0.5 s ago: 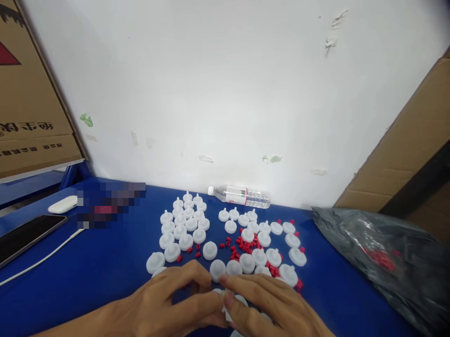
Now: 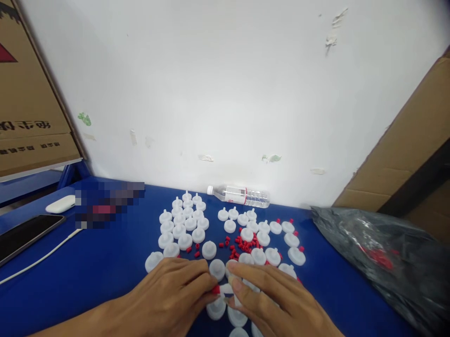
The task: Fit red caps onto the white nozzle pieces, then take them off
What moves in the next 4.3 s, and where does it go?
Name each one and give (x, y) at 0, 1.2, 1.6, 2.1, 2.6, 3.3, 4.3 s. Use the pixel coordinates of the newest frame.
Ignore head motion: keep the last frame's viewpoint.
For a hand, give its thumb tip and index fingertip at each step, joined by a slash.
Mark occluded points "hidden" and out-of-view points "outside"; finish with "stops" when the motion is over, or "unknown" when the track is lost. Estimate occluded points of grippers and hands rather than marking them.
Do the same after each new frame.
white plastic nozzle piece: (233, 291) (235, 289) (292, 232) (284, 239) (278, 242) stops
white plastic nozzle piece: (273, 256) (273, 256) (273, 256) (273, 256) (273, 256) (273, 256) (261, 248)
small red cap: (216, 290) hidden (287, 225) (284, 230) (282, 234) stops
right hand: (247, 301)/(228, 286) (245, 298)/(224, 292) (287, 227)/(287, 225) (281, 233)/(282, 234) (279, 235)/(278, 234) (275, 251)/(273, 249) (268, 261)/(254, 247)

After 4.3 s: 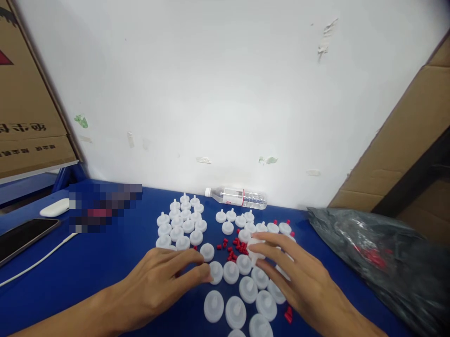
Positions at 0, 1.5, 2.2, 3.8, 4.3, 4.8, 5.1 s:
white plastic nozzle piece: (257, 249) (230, 313) (290, 226) (299, 239) stops
white plastic nozzle piece: (283, 271) (283, 271) (283, 271) (283, 271) (284, 271) (284, 239) (262, 253)
small red cap: hidden (212, 303) (277, 224) hidden hidden hidden hidden
left hand: (200, 273)/(207, 273) (202, 295)/(215, 305) (186, 266)/(183, 273) unknown
right hand: (265, 262)/(251, 248) (223, 334)/(217, 286) (287, 233)/(283, 222) (284, 240)/(279, 239) (284, 274)/(279, 256) (283, 249)/(277, 232) (262, 263)/(253, 241)

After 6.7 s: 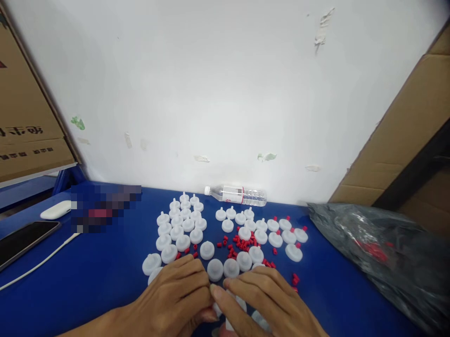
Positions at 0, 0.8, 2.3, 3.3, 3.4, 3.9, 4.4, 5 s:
white plastic nozzle piece: (229, 310) (315, 231) hidden (308, 253) stops
white plastic nozzle piece: (256, 255) (256, 255) (261, 248) (235, 291) (235, 292) (234, 305) (234, 305) (291, 237)
small red cap: (271, 250) (310, 224) hidden (313, 246) stops
small red cap: hidden hidden hidden hidden hidden (218, 301) (216, 303) (283, 235)
left hand: (209, 306)/(215, 317) (196, 252)/(203, 256) (196, 251)/(207, 252) (208, 292)/(228, 290) (208, 292)/(228, 291) (210, 296)/(215, 311) (213, 305)/(229, 309) (214, 292)/(215, 303)
right hand: (227, 314)/(216, 295) (309, 227)/(313, 229) (267, 246)/(262, 245) (232, 307)/(233, 288) (234, 300)/(232, 289) (239, 316)/(231, 322) (236, 312)/(215, 305) (284, 236)/(282, 235)

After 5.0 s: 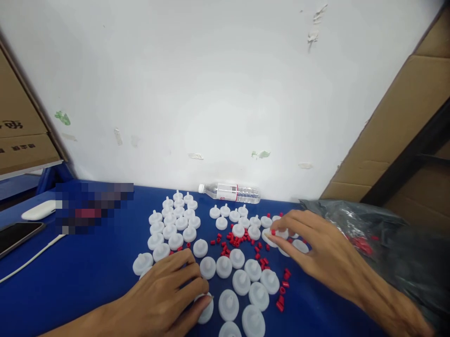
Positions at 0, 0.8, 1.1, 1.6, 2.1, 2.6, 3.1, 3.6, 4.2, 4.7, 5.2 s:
white plastic nozzle piece: (281, 233) (273, 251) (265, 250) stops
white plastic nozzle piece: (204, 308) (205, 303) (205, 299) (205, 287) (227, 262) (227, 275) (216, 272) (212, 294) (211, 311) (213, 296) (285, 231)
small red cap: (274, 231) (276, 243) hidden hidden hidden hidden hidden (267, 243) stops
small red cap: hidden hidden hidden hidden hidden hidden hidden (200, 286) (201, 289) (201, 291) (280, 225)
left hand: (205, 291)/(206, 301) (202, 293)/(211, 302) (200, 292)/(209, 303) (199, 297)/(211, 296) (187, 264)/(180, 264) (170, 274)/(164, 271) (197, 277)/(207, 273) (204, 287)/(208, 290) (194, 300)/(198, 318) (200, 290)/(202, 301) (182, 252)/(182, 257)
right hand: (275, 232)/(273, 232) (278, 242)/(277, 248) (270, 237)/(268, 233) (216, 320)/(215, 265) (243, 269)/(234, 255) (236, 276)/(230, 262) (238, 277)/(222, 260) (218, 303)/(212, 271) (208, 317)/(203, 294) (224, 298)/(209, 287) (284, 226)/(285, 223)

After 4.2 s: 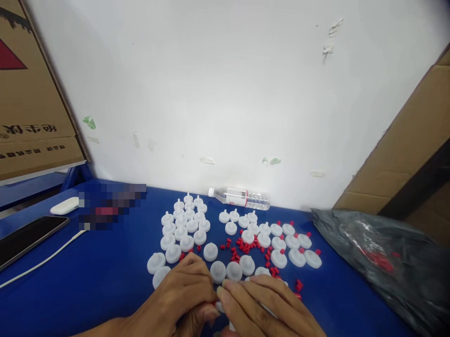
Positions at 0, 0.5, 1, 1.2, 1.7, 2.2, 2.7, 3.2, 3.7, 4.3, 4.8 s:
white plastic nozzle piece: (231, 312) (234, 297) (299, 240) (299, 259) (293, 267) stops
white plastic nozzle piece: (280, 291) (280, 291) (280, 291) (280, 291) (280, 291) (280, 291) (280, 259) (275, 265) (242, 307) (242, 312) (234, 291)
small red cap: (217, 291) (217, 293) (292, 234) (296, 251) (295, 260) hidden hidden hidden (298, 261) stops
left hand: (210, 301)/(212, 320) (214, 292)/(215, 304) (193, 254)/(193, 259) (195, 253)/(197, 256) (196, 247)/(198, 253) (195, 249)/(197, 257) (199, 247)/(204, 253) (200, 270)/(218, 266) (215, 299)/(229, 305) (224, 306)/(233, 307) (212, 287)/(221, 284)
right hand: (222, 320)/(216, 296) (237, 302)/(223, 290) (297, 235)/(297, 231) (297, 251)/(298, 254) (303, 263)/(297, 269) (281, 277)/(277, 267) (288, 252)/(291, 260) (262, 266)/(265, 262) (235, 314)/(230, 281) (236, 318)/(225, 286) (227, 307)/(227, 271)

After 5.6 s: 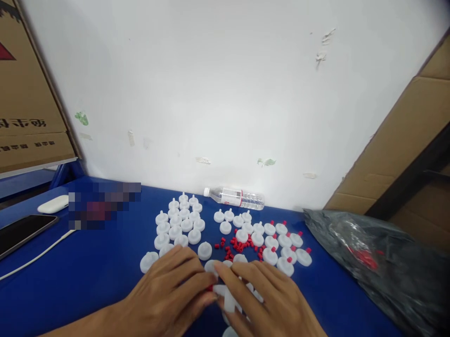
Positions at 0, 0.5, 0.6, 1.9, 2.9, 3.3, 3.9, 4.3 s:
white plastic nozzle piece: (229, 297) (303, 235) (302, 247) hidden hidden hidden hidden hidden
white plastic nozzle piece: (205, 251) (205, 251) (205, 250) (195, 259) (206, 267) (206, 269) stops
small red cap: (210, 288) (293, 240) (297, 240) hidden hidden hidden hidden hidden
small red cap: hidden (290, 282) (290, 282) (290, 282) (288, 284) (282, 277) (271, 265) (263, 257)
left hand: (208, 286)/(220, 285) (192, 251)/(211, 239) (192, 253)/(211, 242) (194, 263)/(204, 263) (197, 275)/(218, 260) (199, 277)/(220, 263) (197, 278)/(219, 265) (200, 281)/(220, 264)
right hand: (231, 296)/(219, 270) (294, 236)/(291, 228) (294, 243)/(301, 245) (291, 284)/(287, 283) (290, 278)/(288, 282) (289, 281)/(287, 289) (287, 279)/(286, 287) (266, 261)/(259, 256)

